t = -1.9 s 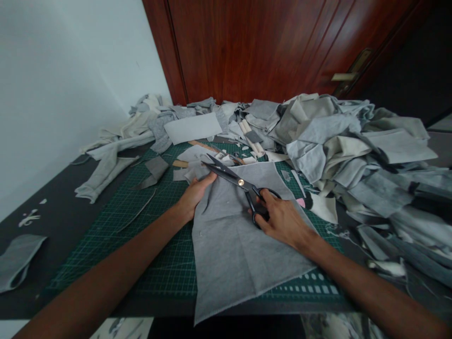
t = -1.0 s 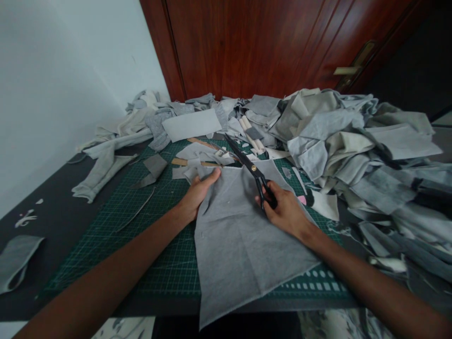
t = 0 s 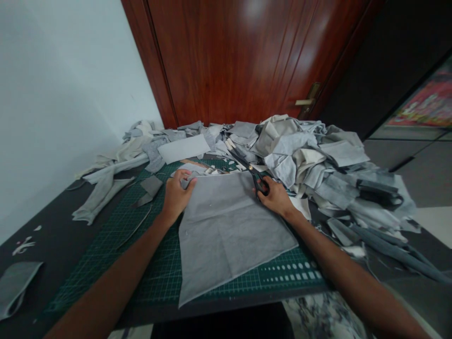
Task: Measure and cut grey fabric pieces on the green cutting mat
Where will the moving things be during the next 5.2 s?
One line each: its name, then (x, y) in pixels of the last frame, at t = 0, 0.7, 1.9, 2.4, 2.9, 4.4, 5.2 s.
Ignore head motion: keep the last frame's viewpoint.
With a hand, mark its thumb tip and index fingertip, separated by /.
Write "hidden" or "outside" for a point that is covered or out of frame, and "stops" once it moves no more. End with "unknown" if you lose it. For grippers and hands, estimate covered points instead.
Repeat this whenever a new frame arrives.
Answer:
black tailor scissors: (251, 169) (263, 171) (268, 174) (253, 170) (266, 184) stops
large grey fabric piece: (227, 229) (220, 228) stops
long wooden ruler: (203, 167) (203, 167) (203, 167) (203, 167) (208, 168) (207, 219) (213, 219)
left hand: (195, 179)/(192, 175) (195, 221)/(202, 204) (213, 254)/(225, 241) unknown
right hand: (256, 190)/(259, 184) (267, 188)/(268, 179) (257, 184)/(254, 186) (251, 181)/(246, 178) (240, 177)/(240, 178) (255, 205)/(249, 200) (255, 186)/(254, 186)

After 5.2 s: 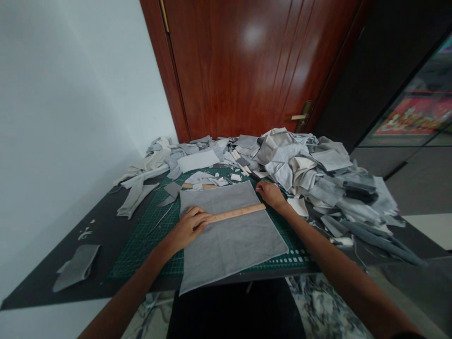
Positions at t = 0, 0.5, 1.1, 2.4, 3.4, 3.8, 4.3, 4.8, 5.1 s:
pink tailor's chalk: (258, 189) (227, 213) (220, 220) (232, 214) (237, 213) (239, 212) (251, 211) (253, 209) (249, 213)
right hand: (258, 189)/(258, 189) (226, 218)/(226, 217) (220, 222)/(217, 221) (234, 217)/(232, 217) (271, 205)/(270, 208) (240, 215)/(239, 216) (252, 213)/(250, 214) (254, 210)/(254, 211) (248, 214)/(247, 215)

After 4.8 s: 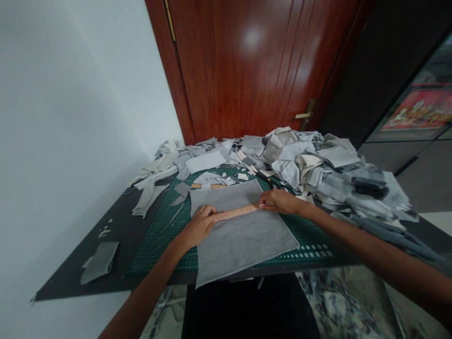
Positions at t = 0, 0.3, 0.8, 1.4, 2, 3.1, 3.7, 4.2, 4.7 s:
pink tailor's chalk: (261, 205) (257, 209) (257, 207) (224, 215) (216, 222) (252, 208) (214, 213) (197, 225) (207, 222)
left hand: (217, 220)/(227, 213) (216, 221)/(227, 215) (216, 220)/(225, 215) (211, 217)/(217, 217) (210, 217)/(211, 222) (237, 218)/(241, 213) (255, 220)/(247, 212) (256, 221)/(244, 209) unknown
right hand: (262, 206)/(261, 207) (256, 210)/(256, 211) (259, 209)/(258, 211) (222, 217)/(221, 218) (219, 222)/(218, 224) (251, 208)/(253, 211) (217, 215)/(215, 217) (199, 228)/(197, 229) (209, 226)/(207, 226)

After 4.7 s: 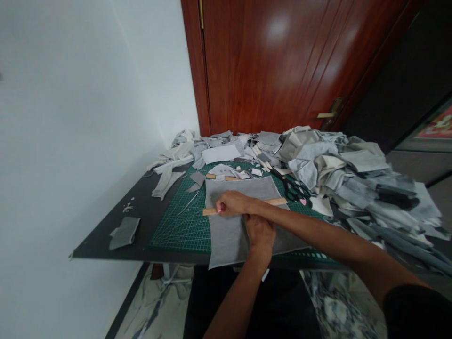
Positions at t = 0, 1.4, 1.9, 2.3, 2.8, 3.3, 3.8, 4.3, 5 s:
black tailor scissors: (286, 182) (286, 182) (286, 182) (286, 182) (296, 177) (315, 182) (281, 214) (301, 207) (351, 222)
large grey fabric piece: (246, 219) (246, 219) (246, 219) (246, 219) (246, 219) (246, 219) (246, 219) (262, 212) (267, 215)
long wooden ruler: hidden (246, 205) (245, 205) (247, 204) (200, 194) (178, 196) (175, 197) (174, 196) (170, 198)
pink tailor's chalk: (219, 210) (203, 214) (267, 177) (286, 182) stops
right hand: (222, 214)/(220, 214) (203, 216)/(204, 217) (265, 179)/(265, 180) (293, 186)/(292, 182) (290, 191)/(297, 187) (301, 195)/(306, 195) (290, 248)/(284, 231) (312, 235)/(303, 222) (361, 264)/(333, 268)

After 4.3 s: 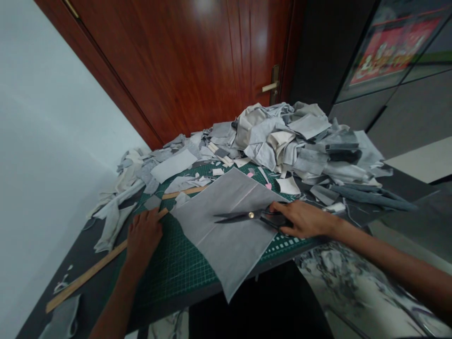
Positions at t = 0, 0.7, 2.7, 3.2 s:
black tailor scissors: (251, 216) (297, 227) (264, 291) (254, 277)
large grey fabric piece: (230, 221) (242, 215) (236, 214) (234, 213)
left hand: (158, 220)/(160, 210) (200, 209)/(197, 215) (199, 251)/(193, 237) (244, 257)/(242, 246)
right hand: (281, 228)/(271, 216) (324, 254)/(305, 261) (308, 309)/(284, 332) (282, 299)/(270, 321)

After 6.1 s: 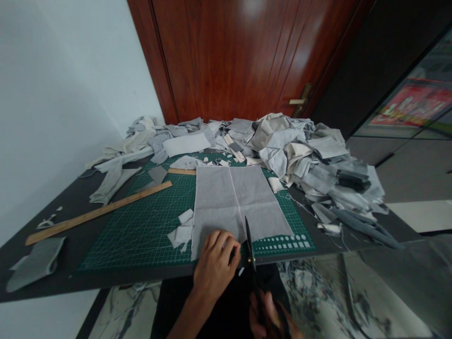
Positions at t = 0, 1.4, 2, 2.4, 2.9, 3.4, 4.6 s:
black tailor scissors: hidden (247, 243) (247, 242) (247, 227) (244, 223) (244, 226) (244, 207)
large grey fabric piece: (237, 203) (236, 207) (238, 208) (238, 208) (236, 211) (236, 211) (230, 211)
left hand: (236, 246)/(238, 251) (237, 252)/(239, 258) (236, 250)/(239, 257) (237, 253)/(240, 259) (237, 256)/(239, 263) stops

